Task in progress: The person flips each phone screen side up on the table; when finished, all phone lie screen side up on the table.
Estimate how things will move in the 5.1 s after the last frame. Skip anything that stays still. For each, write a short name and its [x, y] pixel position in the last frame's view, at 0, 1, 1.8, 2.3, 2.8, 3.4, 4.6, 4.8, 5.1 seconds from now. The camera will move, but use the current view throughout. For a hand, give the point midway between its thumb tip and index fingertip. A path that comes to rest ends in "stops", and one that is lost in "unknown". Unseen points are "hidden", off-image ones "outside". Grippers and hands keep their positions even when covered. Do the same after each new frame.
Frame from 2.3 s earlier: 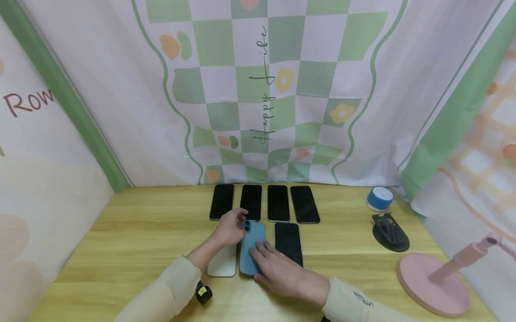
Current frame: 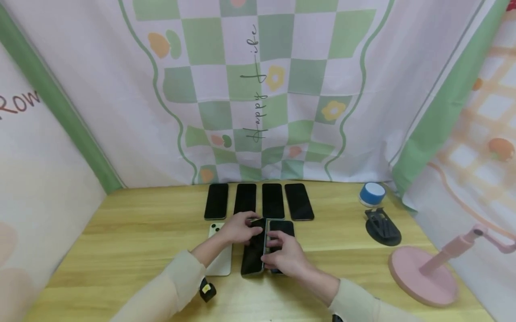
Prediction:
white smartphone: [220, 250] [220, 250] [220, 250] [220, 250] [217, 248] [216, 248] [209, 249] [213, 247] [220, 246]
left hand: [272, 224] [259, 246] [250, 239] [227, 239] [222, 236] [220, 229] [220, 221] [226, 221] [238, 222]
right hand: [274, 245] [266, 250] [252, 245] [229, 265] [227, 265] [225, 264] [227, 246] [226, 245] [231, 244]

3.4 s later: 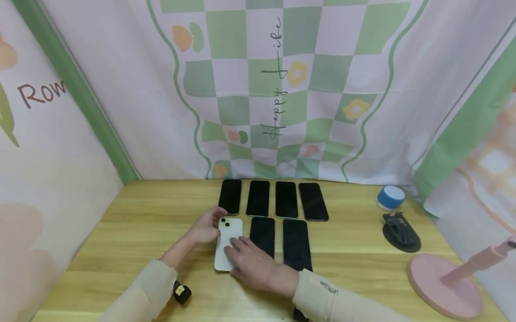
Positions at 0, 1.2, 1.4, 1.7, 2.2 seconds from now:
left hand: [233, 225] [234, 217] [240, 218] [252, 219] [252, 219]
right hand: [238, 261] [241, 243] [241, 243] [246, 242] [253, 240]

